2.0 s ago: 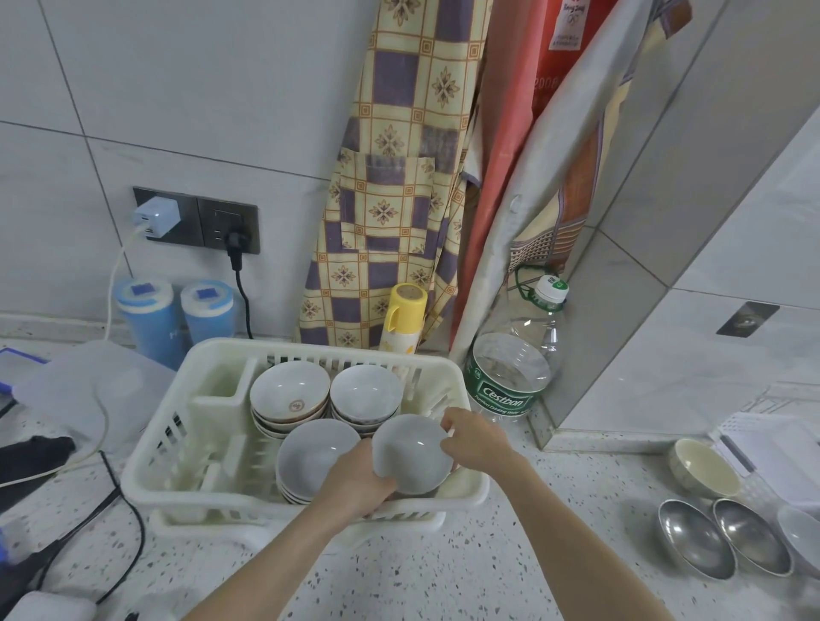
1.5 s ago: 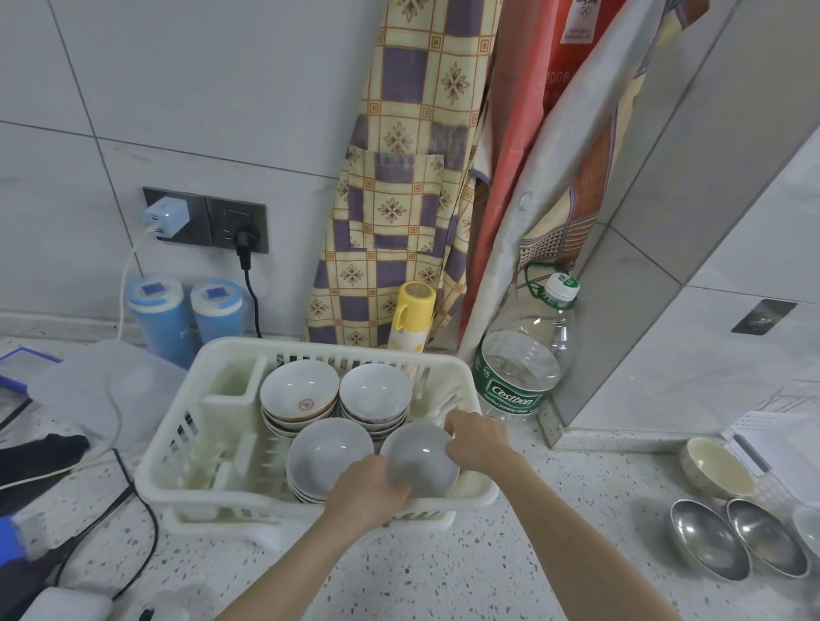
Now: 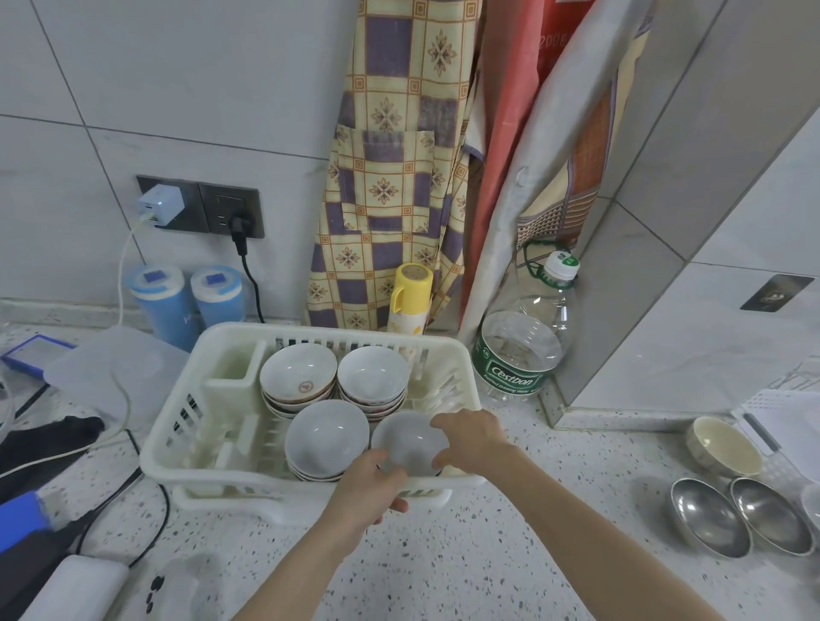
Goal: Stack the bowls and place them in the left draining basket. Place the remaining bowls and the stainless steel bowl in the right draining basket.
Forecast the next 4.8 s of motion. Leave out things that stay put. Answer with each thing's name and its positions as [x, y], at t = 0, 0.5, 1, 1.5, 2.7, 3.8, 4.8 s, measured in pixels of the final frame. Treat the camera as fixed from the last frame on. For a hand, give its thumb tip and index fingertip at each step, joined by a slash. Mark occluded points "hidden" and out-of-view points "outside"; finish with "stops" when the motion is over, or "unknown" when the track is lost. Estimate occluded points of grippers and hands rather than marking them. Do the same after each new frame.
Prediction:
white ceramic bowl: hidden hidden outside outside outside outside [604, 489]
bluish-white ceramic bowl: [812, 506] [812, 506] [812, 506] [812, 506] [812, 506] outside [676, 468]
left hand: [399, 471]/[398, 456] [398, 465]/[385, 447] [520, 484]/[527, 483] [698, 601]/[701, 606] outside [814, 591]/[795, 575] [539, 511]/[529, 492]
right hand: [427, 460]/[428, 415] [439, 456]/[437, 427] [583, 479]/[567, 478] [784, 590]/[765, 573] outside outside [716, 512]/[701, 506]

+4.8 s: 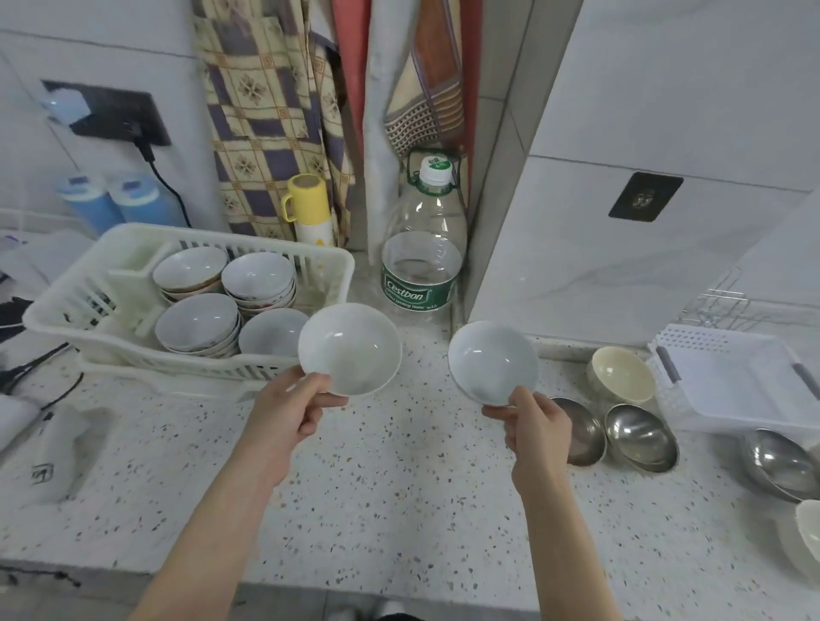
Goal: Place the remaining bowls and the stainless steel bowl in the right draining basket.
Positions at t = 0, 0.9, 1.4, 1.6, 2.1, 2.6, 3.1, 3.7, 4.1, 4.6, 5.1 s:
white ceramic bowl: [350, 350] [155, 270] [183, 269] [186, 272] [199, 271] [233, 272] [264, 311] [277, 323] stops
bluish-white ceramic bowl: [493, 364] [290, 302] [276, 318] [269, 325] [272, 330] [268, 336] [250, 347] hidden hidden hidden hidden
left hand: [327, 378]/[330, 365] [155, 306]/[147, 289] [171, 295]/[176, 287] [174, 300]/[178, 288] [183, 298]/[186, 286] [207, 293]/[215, 279] [233, 310]/[240, 317] [244, 323]/[252, 304] [247, 336]/[255, 316] [248, 333]/[253, 316] [240, 311]/[246, 315]
right hand: [510, 400]/[501, 395] [313, 326]/[307, 330] [300, 325]/[303, 328] [293, 328]/[308, 317] [302, 342]/[313, 320] [302, 340]/[309, 317] [297, 299]/[295, 308] [301, 335]/[308, 318] [302, 338]/[308, 324] [304, 326]/[315, 323] [312, 337]/[305, 317]

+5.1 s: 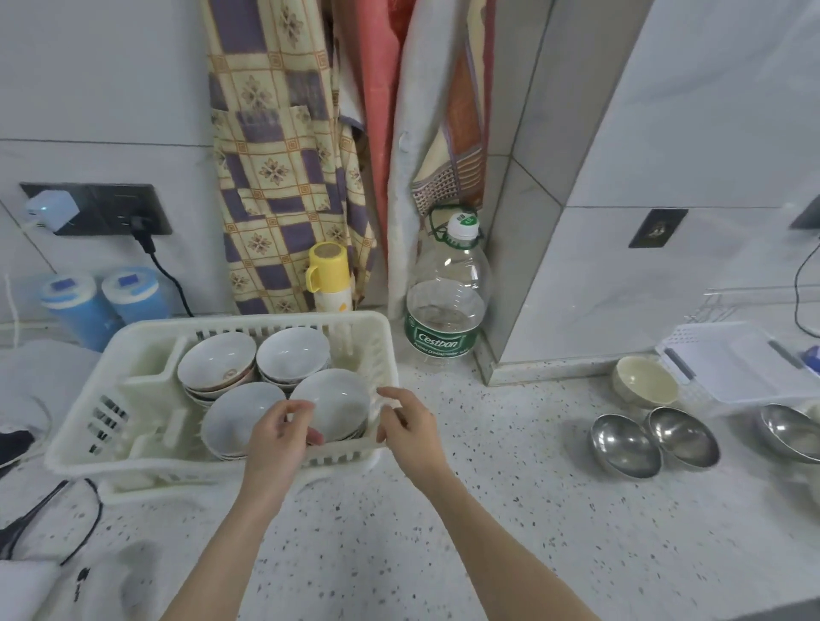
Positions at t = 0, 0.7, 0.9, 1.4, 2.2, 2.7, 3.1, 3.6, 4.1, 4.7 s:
off-white ceramic bowl: hidden outside outside outside outside outside [807, 411] [731, 371] [711, 353] [732, 339]
off-white ceramic bowl: hidden outside outside outside outside outside outside [749, 345] [708, 352] [712, 360]
left hand: [308, 400]/[315, 404] [669, 528]/[677, 531] [740, 545]/[740, 547] outside/[797, 492] outside outside [805, 441]/[783, 420] [730, 396]/[714, 383] [708, 374]/[690, 360] [725, 356]/[710, 343]
right hand: [387, 411]/[374, 392] [759, 531]/[737, 511] outside/[806, 519] outside outside outside outside [764, 353]/[754, 346] [724, 364]/[710, 355] [746, 332]/[735, 344]

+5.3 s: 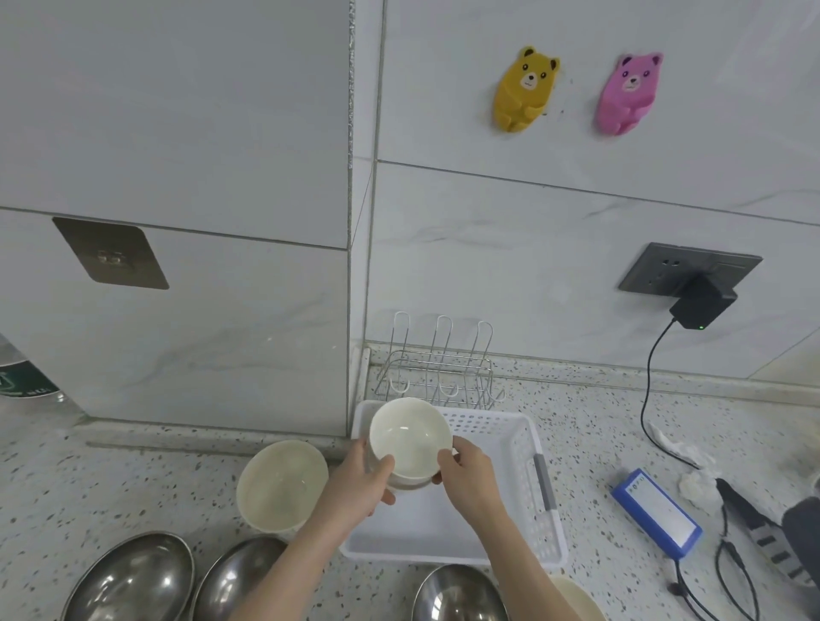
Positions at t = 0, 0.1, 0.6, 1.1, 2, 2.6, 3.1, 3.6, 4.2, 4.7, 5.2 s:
cream striped bowl: [281, 485] [281, 485] [281, 485] [281, 485] [281, 485] [285, 482] [291, 471] [379, 520] [416, 489] [411, 458] [426, 454]
cream striped bowl: [579, 602] [579, 602] [579, 602] [579, 602] [579, 602] [579, 602] [579, 602] outside [622, 540] [513, 476] [490, 463]
left hand: [391, 453]/[374, 429] [387, 452]/[378, 438] [384, 453]/[384, 455] [383, 452]/[382, 426] [257, 496]/[245, 486] [240, 514]/[243, 513] [250, 511]/[254, 493] [339, 569]/[350, 558] [379, 537]/[393, 535] [375, 500]/[389, 490] [393, 488]/[401, 478]
right hand: [445, 454]/[431, 446] [444, 455]/[429, 451] [442, 453]/[436, 468] [438, 455]/[425, 460] [427, 534]/[427, 507] [486, 587]/[483, 559] [608, 617]/[617, 597] outside [663, 586]/[652, 569] [542, 512]/[526, 517] [511, 499]/[503, 505]

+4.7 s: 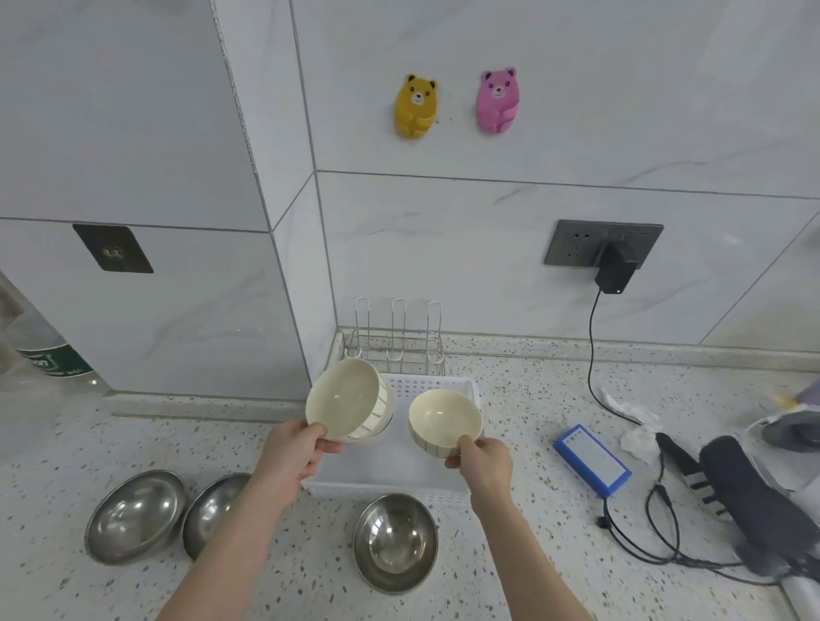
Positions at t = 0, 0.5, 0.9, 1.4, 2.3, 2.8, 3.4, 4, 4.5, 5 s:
cream striped bowl: [347, 401] [367, 404] [376, 406] [408, 405] [442, 406] [436, 408] stops
cream striped bowl: [445, 421] [434, 419] [437, 415] [452, 418] [434, 438] stops
left hand: [319, 434]/[329, 426] [339, 430]/[347, 423] [347, 431]/[356, 425] [374, 418]/[383, 415] [418, 420]/[417, 419] [419, 427]/[419, 440] [417, 428]/[421, 437] [354, 476]/[355, 474] [277, 559]/[286, 575] [222, 558]/[224, 552]
right hand: [465, 448]/[453, 454] [447, 444]/[442, 450] [447, 445]/[440, 444] [475, 408]/[457, 419] [466, 422]/[472, 410] [458, 422]/[463, 413] [455, 417]/[458, 425] [443, 481]/[436, 468] [426, 559]/[454, 536] [408, 581]/[440, 559]

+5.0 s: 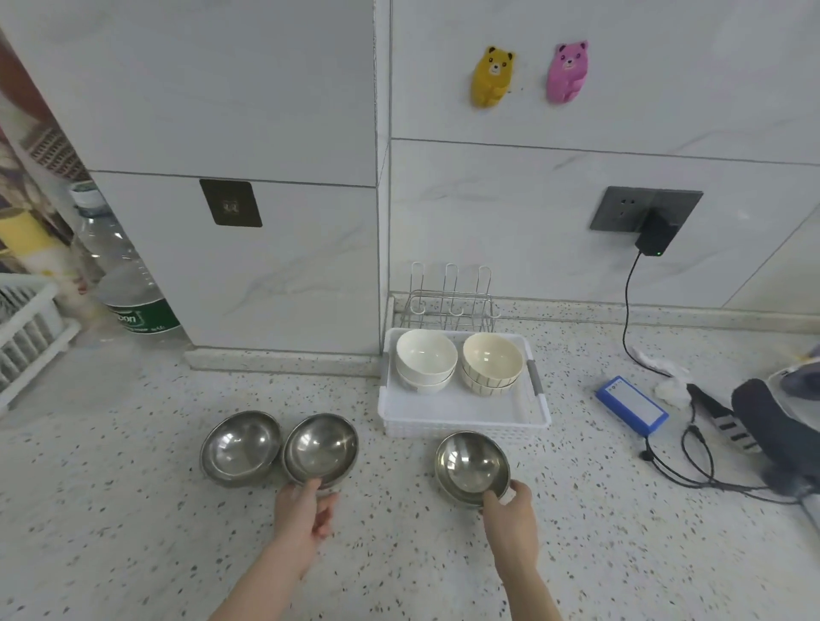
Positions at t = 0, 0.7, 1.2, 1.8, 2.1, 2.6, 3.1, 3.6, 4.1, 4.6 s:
stainless steel bowl: [471, 467] [504, 437] [503, 398] [489, 405] [482, 407] [508, 411] stops
stainless steel bowl: [320, 449] [386, 427] [412, 400] [402, 391] [412, 396] [423, 394] [423, 396] [417, 400] stops
stainless steel bowl: [241, 447] [241, 447] [241, 447] [241, 447] [241, 447] [241, 447] [241, 447] [241, 447] [241, 447] [261, 436]
left hand: [320, 481]/[317, 480] [363, 451]/[352, 427] [395, 411]/[379, 383] [391, 397]/[390, 394] [398, 402]/[398, 404] [411, 383]/[405, 396] [406, 379]/[401, 392] [392, 392]/[387, 391] [228, 409]/[208, 398] [235, 438]/[233, 452]
right hand: [489, 496]/[511, 481] [529, 453]/[542, 439] [540, 365]/[534, 399] [511, 385]/[527, 369] [509, 382]/[519, 387] [441, 388]/[445, 385] [432, 390]/[442, 391] [439, 401]/[442, 399] [324, 415]/[328, 401] [284, 435]/[300, 409]

